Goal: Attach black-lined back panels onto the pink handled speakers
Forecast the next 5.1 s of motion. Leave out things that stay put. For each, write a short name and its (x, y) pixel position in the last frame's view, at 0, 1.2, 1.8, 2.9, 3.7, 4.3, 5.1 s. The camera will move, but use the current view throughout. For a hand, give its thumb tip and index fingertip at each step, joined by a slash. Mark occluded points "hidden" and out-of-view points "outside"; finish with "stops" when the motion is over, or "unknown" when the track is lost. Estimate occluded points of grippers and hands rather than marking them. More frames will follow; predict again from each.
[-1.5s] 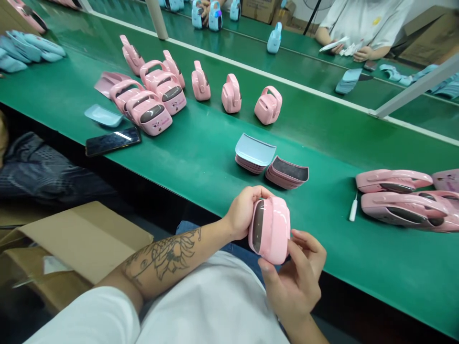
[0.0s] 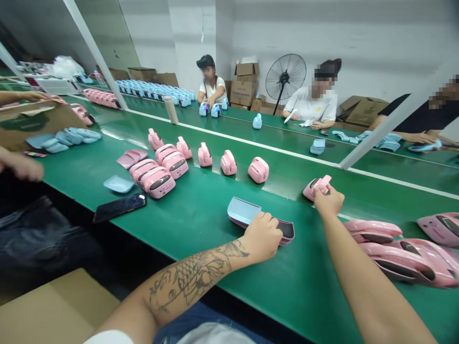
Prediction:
pink handled speaker: (317, 188) (338, 198) stops
pink handled speaker: (258, 170) (258, 170) (265, 170) (240, 266) (249, 278) (249, 280) (248, 269)
black-lined pink panel: (285, 230) (309, 261) (324, 263) (255, 284) (259, 294) (257, 298) (253, 280)
left hand: (276, 238)/(271, 239) (304, 281)/(298, 278) (278, 170)/(272, 165) (243, 301)/(241, 246) (260, 312)/(253, 257) (255, 291)/(261, 263) (246, 260)/(256, 257)
right hand: (318, 183)/(326, 182) (328, 258)/(295, 247) (342, 269)/(318, 252) (245, 304)/(259, 258) (247, 314)/(264, 269) (252, 318)/(252, 285) (257, 300)/(256, 261)

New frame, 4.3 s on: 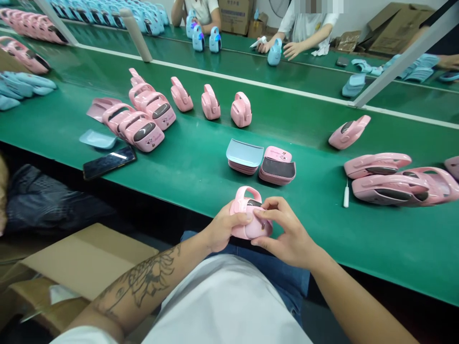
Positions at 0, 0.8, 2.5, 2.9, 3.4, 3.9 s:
pink handled speaker: (250, 214) (247, 208) (246, 207) (249, 206) (339, 134) (331, 123)
black-lined pink panel: (258, 223) (254, 211) (239, 223) (241, 223) (319, 145) hidden
left hand: (256, 218)/(261, 197) (246, 196)/(256, 195) unknown
right hand: (253, 239)/(253, 214) (258, 226)/(256, 197) (244, 232)/(255, 198) (247, 232)/(259, 200) (329, 144)/(336, 139) (331, 124)/(341, 123)

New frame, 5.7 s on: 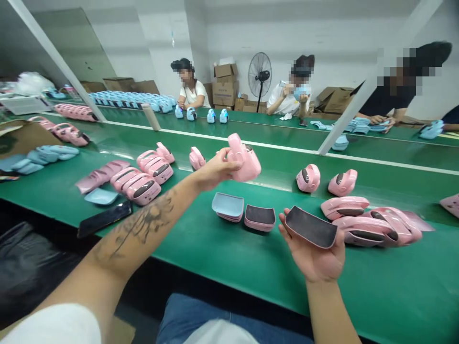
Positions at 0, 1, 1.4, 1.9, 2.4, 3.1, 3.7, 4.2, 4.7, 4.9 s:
pink handled speaker: hidden (220, 266) (222, 266) (222, 270) (225, 259) (215, 252) (212, 247) (213, 259) (219, 260) (225, 257)
black-lined pink panel: (311, 227) (235, 274) (234, 274) (236, 278) (238, 265) (224, 259) (218, 253) (215, 276) (223, 277) (228, 272)
right hand: (342, 229)/(299, 212) (224, 291)/(238, 244) (230, 297)/(227, 266) (232, 298)/(225, 280) (231, 288)/(231, 248) (231, 262)/(218, 262) (223, 260)/(223, 250) (212, 287)/(229, 246) (222, 291)/(238, 246) (226, 289)/(245, 244)

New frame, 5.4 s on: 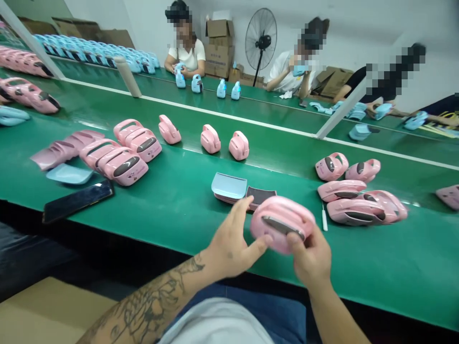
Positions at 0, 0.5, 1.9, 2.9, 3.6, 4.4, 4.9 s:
pink handled speaker: (283, 225) (303, 155) (323, 171) stops
pink handled speaker: (239, 145) (239, 145) (239, 145) (239, 145) (233, 178) (222, 245) (224, 251)
black-lined pink panel: (261, 195) (268, 195) (291, 219) (312, 232) (313, 238) (234, 261) (232, 267)
left hand: (269, 234)/(259, 201) (263, 203)/(260, 207) (284, 228)/(283, 222) (299, 235)/(301, 222) unknown
right hand: (287, 225)/(291, 212) (304, 151)/(311, 151) (311, 210)/(285, 211) (335, 234)/(297, 216) (342, 241)/(306, 221) (225, 283)/(238, 232) (227, 294)/(238, 239)

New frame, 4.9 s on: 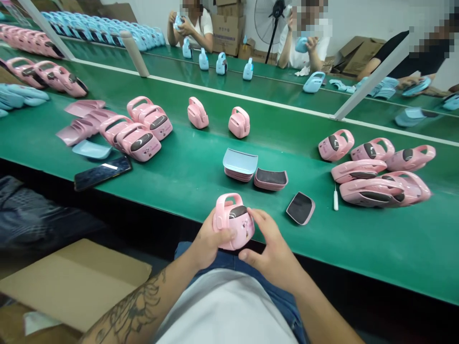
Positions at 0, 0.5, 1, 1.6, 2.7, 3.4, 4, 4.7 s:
pink handled speaker: (233, 222) (234, 225) (231, 219) (229, 209) (221, 222) (231, 218) (254, 219) (311, 133)
black-lined pink panel: (242, 230) (244, 232) (238, 222) (232, 212) (218, 238) (232, 234) hidden hidden
left hand: (237, 229)/(236, 203) (238, 224)/(245, 208) (228, 207)/(241, 203) (219, 201)/(238, 195) unknown
right hand: (238, 250)/(247, 208) (244, 248)/(238, 221) (247, 236)/(243, 207) (248, 217)/(245, 214) (226, 243)/(235, 210) (242, 238)/(249, 206) (258, 234)/(262, 202) (314, 131)/(320, 133)

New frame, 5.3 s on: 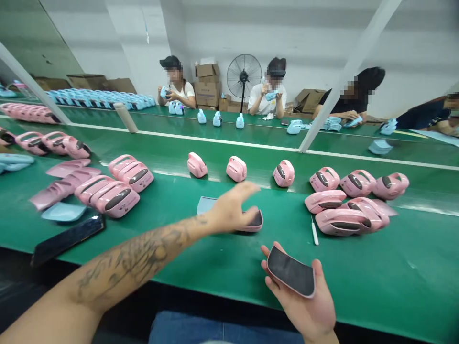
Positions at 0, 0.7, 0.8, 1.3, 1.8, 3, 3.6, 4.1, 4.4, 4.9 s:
pink handled speaker: (236, 169) (247, 159) (238, 158) (200, 283) (204, 296) (205, 325) (209, 339) (210, 329) (213, 328) (217, 336)
black-lined pink panel: (290, 271) (297, 263) (291, 268) (224, 296) (208, 313) outside outside outside outside outside
left hand: (257, 209)/(263, 190) (243, 148)/(243, 150) (233, 158)/(237, 157) (197, 306)/(202, 258) (203, 337)/(206, 265) outside/(216, 289) outside/(217, 302) (219, 342)/(223, 299) (217, 337)/(223, 300) outside/(227, 304)
right hand: (313, 256)/(278, 246) (314, 255)/(284, 243) (310, 258)/(280, 248) (218, 310)/(232, 260) outside/(221, 272) outside/(208, 340) outside outside/(217, 342) outside/(216, 311) outside/(215, 334)

